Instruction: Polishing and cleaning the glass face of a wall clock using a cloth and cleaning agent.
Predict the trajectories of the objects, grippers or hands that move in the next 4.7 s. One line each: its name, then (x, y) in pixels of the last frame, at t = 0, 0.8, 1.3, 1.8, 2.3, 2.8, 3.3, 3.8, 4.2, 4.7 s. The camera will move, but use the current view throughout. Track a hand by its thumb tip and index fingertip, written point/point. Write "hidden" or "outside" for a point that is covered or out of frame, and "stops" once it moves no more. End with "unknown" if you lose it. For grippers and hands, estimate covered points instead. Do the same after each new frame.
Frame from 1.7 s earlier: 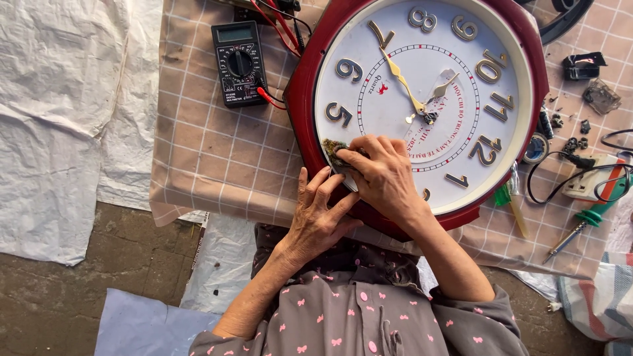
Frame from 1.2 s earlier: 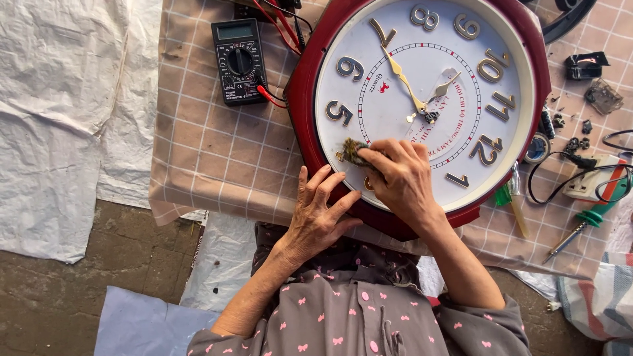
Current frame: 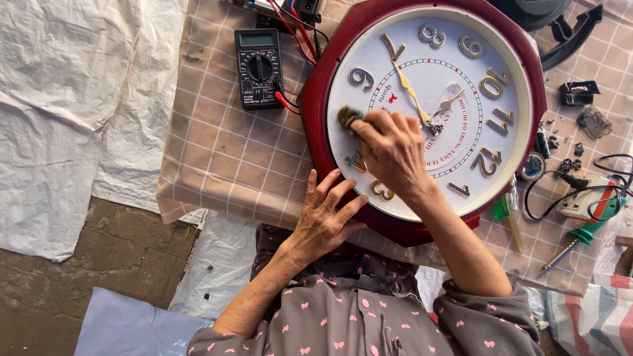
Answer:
dark green cleaning cloth: (350, 119) (374, 71) (363, 70) (380, 92) (409, 52) (415, 38) (388, 39) (471, 5) (457, 33) (442, 31)
left hand: (368, 223)/(367, 198) (369, 223)/(367, 197) (367, 223)/(365, 197) (368, 225)/(366, 199) (369, 225)/(367, 199) (368, 224)/(366, 198) (369, 225)/(367, 198) (372, 228)/(367, 200) (354, 236)/(352, 220) (350, 281)/(352, 266)
right hand: (363, 141)/(356, 127) (375, 96)/(376, 78) (365, 97)/(363, 79) (390, 113)/(382, 107) (421, 68)/(413, 56) (423, 62)/(415, 46) (397, 61)/(388, 48) (478, 25)/(471, 9) (467, 52)/(463, 29) (450, 52)/(448, 25)

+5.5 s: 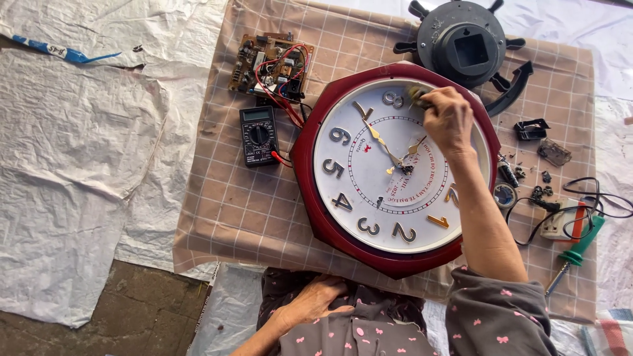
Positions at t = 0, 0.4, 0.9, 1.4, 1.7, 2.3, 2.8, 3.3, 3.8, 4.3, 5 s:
dark green cleaning cloth: (418, 97) (456, 98) (426, 97) (424, 95) (488, 92) (462, 125) (460, 126) (448, 139) (481, 128) (459, 152) (461, 165)
left hand: (352, 309)/(339, 299) (353, 307)/(334, 305) (353, 308)/(327, 307) (351, 311)/(322, 306) (349, 308)/(322, 305) (354, 300)/(331, 300) (354, 304)/(326, 302) (357, 304)/(331, 301) (353, 304)/(328, 306) (352, 305)/(327, 303) (354, 305)/(335, 300)
right hand: (434, 108)/(425, 96) (466, 111)/(460, 95) (438, 116)/(428, 99) (432, 112)/(426, 93) (498, 112)/(492, 95) (475, 141)/(469, 127) (478, 142)/(469, 126) (463, 153)/(451, 141) (498, 143)/(485, 129) (471, 169)/(461, 157) (475, 182)/(464, 169)

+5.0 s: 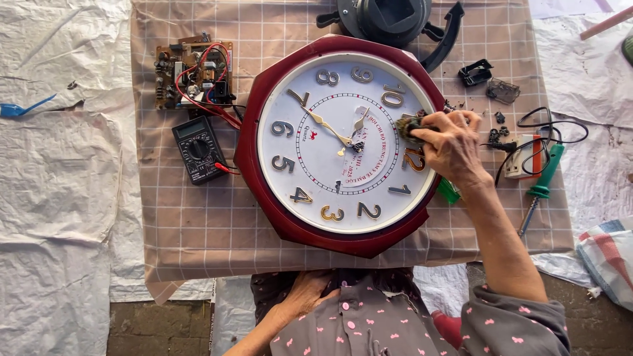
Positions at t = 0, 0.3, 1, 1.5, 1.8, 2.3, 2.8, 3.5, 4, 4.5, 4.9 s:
dark green cleaning cloth: (408, 128) (405, 128) (406, 141) (425, 159) (414, 152) (405, 168) (384, 146) (392, 129) (386, 107) (386, 137) (386, 135)
left hand: (339, 291)/(322, 291) (337, 290)/(315, 294) (343, 292)/(333, 290) (339, 286)/(322, 291) (340, 288)/(321, 293) (339, 288)/(318, 293) (340, 294)/(316, 295) (339, 297)/(313, 300) (334, 293)/(307, 299) (336, 292)/(310, 299) (333, 284)/(328, 282)
right hand: (426, 142)/(412, 132) (423, 142)/(406, 137) (420, 159)/(406, 147) (431, 174)/(429, 170) (424, 168)/(411, 156) (426, 180)/(409, 172) (395, 169)/(382, 155) (378, 160)/(386, 137) (375, 140)/(383, 113) (373, 170)/(383, 144) (374, 167)/(382, 143)

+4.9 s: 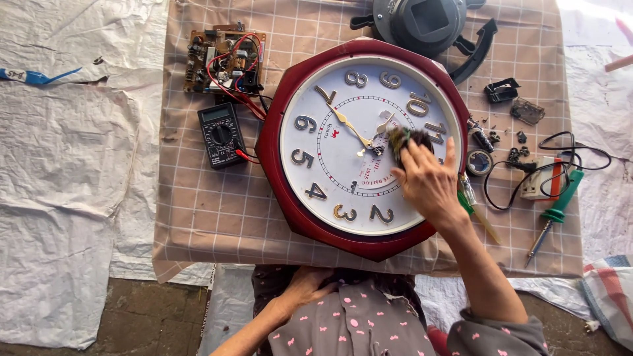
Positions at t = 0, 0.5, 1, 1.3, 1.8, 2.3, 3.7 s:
dark green cleaning cloth: (408, 140) (333, 161) (342, 179) (402, 134) (411, 122) (397, 84) (300, 64)
left hand: (337, 284)/(331, 281) (333, 286)/(334, 277) (316, 288)/(319, 273) (343, 231)/(340, 208) (363, 238)/(356, 209) stops
right hand: (391, 171)/(402, 148) (327, 193)/(327, 166) (338, 213)/(338, 184) (383, 170)/(398, 143) (394, 153)/(408, 130) (385, 102)/(393, 86) (300, 81)/(299, 68)

